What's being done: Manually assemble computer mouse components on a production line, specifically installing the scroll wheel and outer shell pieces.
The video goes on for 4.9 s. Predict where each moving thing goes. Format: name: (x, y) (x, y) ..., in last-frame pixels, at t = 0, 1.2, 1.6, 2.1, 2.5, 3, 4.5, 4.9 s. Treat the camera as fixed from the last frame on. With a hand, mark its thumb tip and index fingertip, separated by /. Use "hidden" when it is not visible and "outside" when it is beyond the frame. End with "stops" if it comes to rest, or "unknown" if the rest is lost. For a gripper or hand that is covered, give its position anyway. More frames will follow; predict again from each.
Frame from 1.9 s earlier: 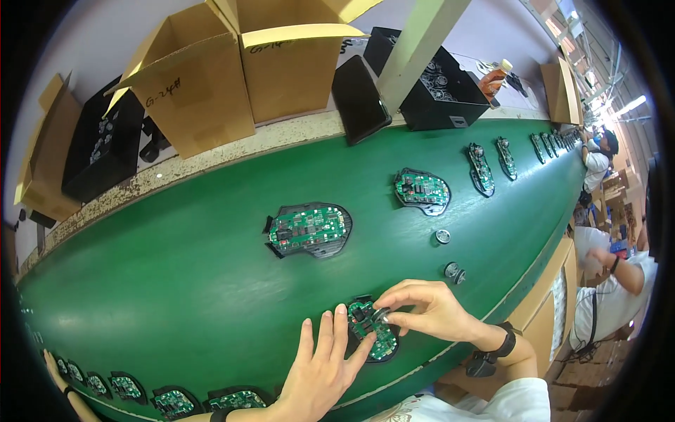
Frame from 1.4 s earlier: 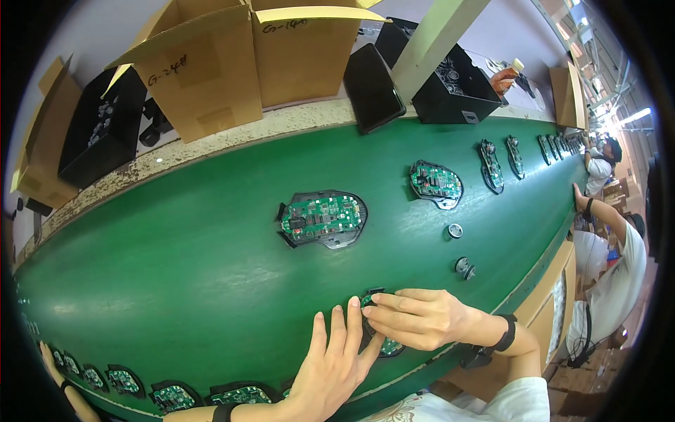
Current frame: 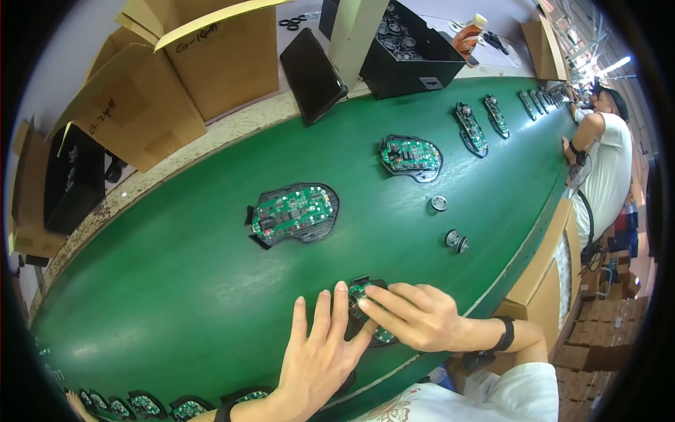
mouse base with green circuit board: (371, 312) (366, 321) (480, 184) (440, 141) stops
mouse base with green circuit board: (410, 157) (410, 157) (405, 158) (365, 281) (286, 315) (304, 307) (314, 295) (317, 292)
grey scroll wheel: (360, 301) hidden (474, 164) (430, 123) stops
grey scroll wheel: (438, 204) (438, 204) (438, 204) (438, 204) (424, 213) (342, 286) (296, 282) (298, 274)
left hand: (351, 340)/(368, 313) (356, 273)/(372, 215) (389, 182)/(391, 141) (326, 298)/(348, 262) (265, 316)/(289, 297) (302, 345)/(312, 308) (312, 333)/(325, 300) (313, 326)/(328, 296)
right hand: (385, 312)/(366, 293) (365, 348)/(378, 296) (461, 220)/(486, 170) (439, 192)/(459, 151) (407, 227)/(412, 198) (353, 292)/(346, 269) (341, 298)/(321, 284) (343, 297)/(320, 281)

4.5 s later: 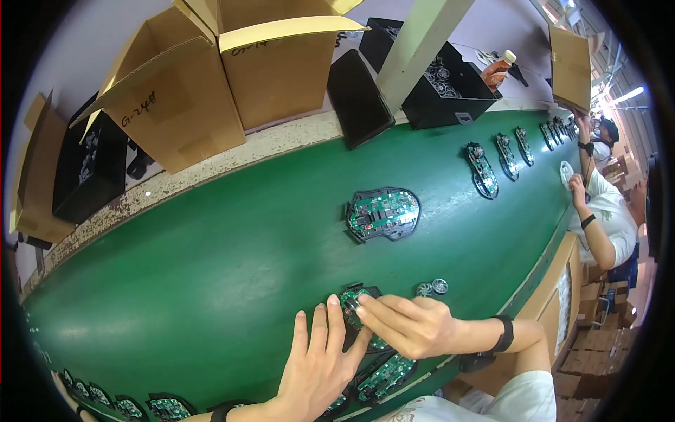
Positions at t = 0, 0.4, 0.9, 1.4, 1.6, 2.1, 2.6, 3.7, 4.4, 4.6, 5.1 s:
mouse base with green circuit board: (365, 316) (368, 315) (367, 322) (369, 315) (369, 315) (379, 310) (473, 220) (454, 178) stops
mouse base with green circuit board: (382, 214) (382, 214) (382, 214) (382, 214) (382, 214) (382, 214) (392, 205) (335, 326) (341, 319) (347, 317) (353, 315)
grey scroll wheel: (354, 305) (360, 297) (354, 314) (350, 313) (349, 312) hidden hidden (446, 159) stops
grey scroll wheel: (424, 290) (424, 290) (424, 290) (424, 290) (424, 290) (424, 290) (424, 290) (375, 305) (342, 300) (344, 298) (348, 299)
left hand: (348, 350)/(364, 319) (350, 344)/(368, 315) (329, 358)/(366, 325) (345, 350)/(369, 319) (348, 349)/(371, 317) (357, 340)/(381, 305) (388, 225)/(398, 179) (332, 348)/(355, 323) (338, 341)/(350, 311) (340, 342)/(355, 312) (344, 334)/(363, 305)
right hand: (381, 318)/(365, 304) (383, 316)/(365, 301) (400, 328)/(396, 320) (395, 333)/(394, 326) (394, 330)/(396, 327) (396, 336)/(405, 312) (461, 250)/(481, 208) (381, 315)/(364, 286) (367, 306)/(350, 288) (371, 305)/(352, 285) (379, 303)/(357, 285)

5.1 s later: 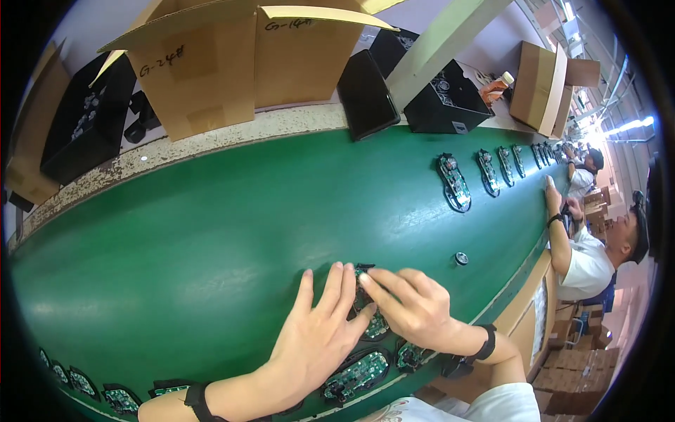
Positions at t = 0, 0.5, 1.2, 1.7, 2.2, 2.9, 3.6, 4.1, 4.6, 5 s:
mouse base with green circuit board: (367, 304) (357, 305) (360, 302) (384, 240) (416, 204) stops
mouse base with green circuit board: (355, 376) (355, 376) (355, 376) (355, 376) (336, 320) (309, 290) stops
mouse base with green circuit board: (416, 352) (416, 352) (416, 352) (416, 352) (416, 352) (406, 306) (388, 308) (405, 286) (396, 302) (396, 299)
grey scroll wheel: (362, 287) (346, 290) (334, 298) (382, 237) (417, 186) stops
grey scroll wheel: (461, 258) (461, 258) (461, 258) (461, 258) (462, 263) (463, 268) (427, 284) (429, 283) (401, 281) (395, 284)
left hand: (347, 328)/(367, 298) (329, 335)/(355, 305) (327, 338)/(361, 307) (343, 393)/(351, 350) (320, 330)/(340, 301) (365, 351)/(396, 324) (369, 328)/(404, 297) (368, 322)/(378, 284) (366, 355)/(385, 327) (365, 357)/(388, 316)
right hand: (384, 296)/(366, 275) (407, 294)/(395, 277) (391, 322)/(390, 293) (381, 265)/(403, 235) (453, 245)/(464, 221) (436, 279)/(440, 256) (414, 297)/(424, 271) (410, 298)/(420, 274) (384, 294)/(392, 267) (395, 300)/(393, 281)

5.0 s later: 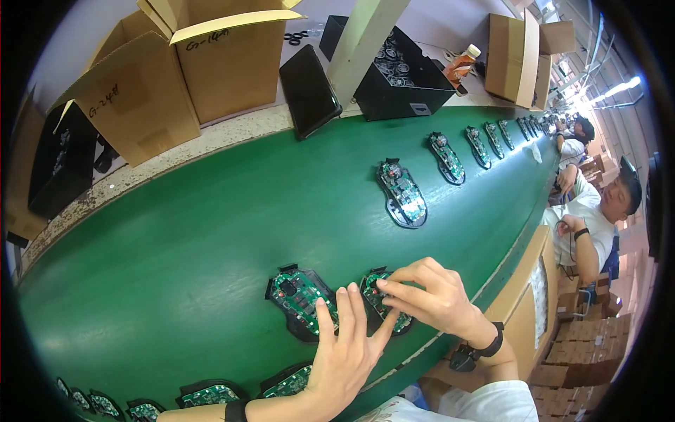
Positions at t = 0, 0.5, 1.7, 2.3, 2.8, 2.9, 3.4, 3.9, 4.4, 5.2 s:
mouse base with green circuit board: (303, 302) (303, 302) (303, 302) (303, 302) (303, 302) (303, 302) (303, 302) (303, 302) (310, 297) (292, 290)
mouse base with green circuit board: (386, 302) (389, 299) (385, 296) (393, 293) (393, 293) (401, 289) (397, 296) (393, 292) (395, 293) (380, 205)
grey scroll wheel: (378, 289) (383, 284) hidden (387, 272) (395, 268) (391, 271) (385, 287) (380, 281) (380, 281) (369, 186)
left hand: (365, 363)/(384, 316) (371, 333)/(385, 299) (364, 329)/(378, 301) (355, 338)/(385, 297) (353, 335)/(369, 290) (354, 325)/(385, 282) (350, 330)/(390, 302) (332, 321)/(374, 288) (289, 333)/(315, 292) (265, 313)/(294, 285)
right hand: (388, 300)/(382, 281) (398, 298)/(386, 275) (389, 295)/(373, 268) (396, 299)/(382, 271) (408, 302)/(393, 277) (415, 295)/(404, 273) (410, 320)/(411, 306) (409, 332)/(408, 309) (389, 335)/(409, 282) (365, 244)/(390, 202)

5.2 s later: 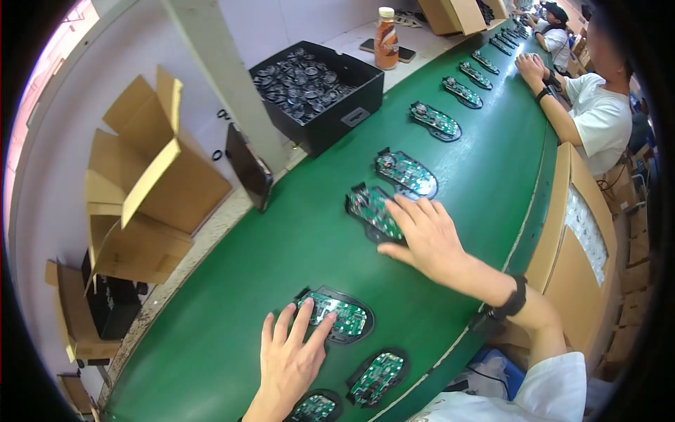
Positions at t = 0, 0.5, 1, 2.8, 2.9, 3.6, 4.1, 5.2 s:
mouse base with green circuit board: (334, 314) (305, 323) (314, 322) (334, 319) (331, 321) (311, 350) (315, 350) (327, 341)
mouse base with green circuit board: (377, 213) (355, 202) (370, 192) (410, 173) stops
grey scroll wheel: (359, 200) (333, 189) (353, 184) (388, 162) stops
handful of grey scroll wheels: hidden hidden hidden (383, 53) (383, 74) (339, 286) (342, 267) (342, 267)
grey scroll wheel: hidden hidden hidden hidden hidden hidden (392, 248) (303, 333)
left hand: (317, 343)/(331, 313) (294, 342)/(300, 319) (302, 341)/(309, 320) (331, 341)/(339, 312) (324, 345)/(331, 315) (326, 373)/(312, 346) (332, 376)/(320, 348) (340, 370)/(332, 338)
right hand: (383, 249)/(389, 201) (426, 140)/(428, 106) (357, 219)/(361, 178) (370, 64)/(354, 53) (374, 86)/(355, 73) (360, 305)/(324, 258) (411, 252)/(385, 235) (327, 326)/(293, 327)

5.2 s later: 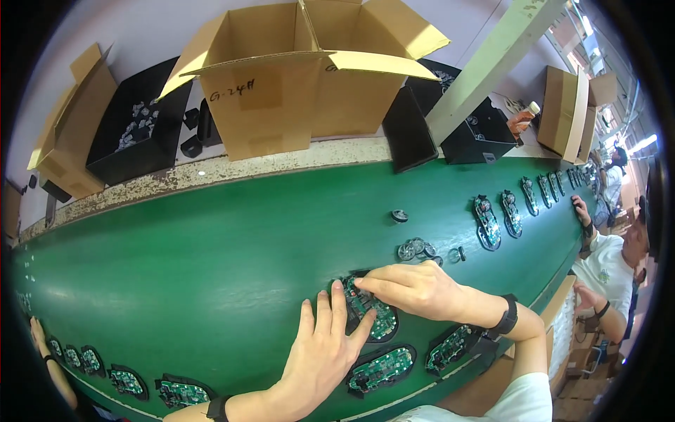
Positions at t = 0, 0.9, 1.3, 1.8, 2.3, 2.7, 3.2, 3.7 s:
mouse base with green circuit board: (370, 307) (376, 305) (370, 303) (376, 301) (362, 318) (374, 314) (373, 307) (365, 305)
grey scroll wheel: (361, 289) (367, 286) (364, 285) (364, 288) (342, 319) (357, 315) hidden hidden
left hand: (346, 344)/(369, 308) (355, 330)/(374, 304) (353, 335)/(374, 303) (349, 330)/(375, 303) (333, 349)/(366, 319) (352, 344)/(372, 317) (354, 337)/(376, 312) (333, 340)/(351, 302)
right hand: (381, 293)/(362, 278) (385, 301)/(369, 276) (388, 304)/(373, 280) (402, 300)/(389, 280) (391, 330)/(388, 321) (398, 326)/(394, 316) (399, 322)/(393, 312) (367, 327)/(364, 285)

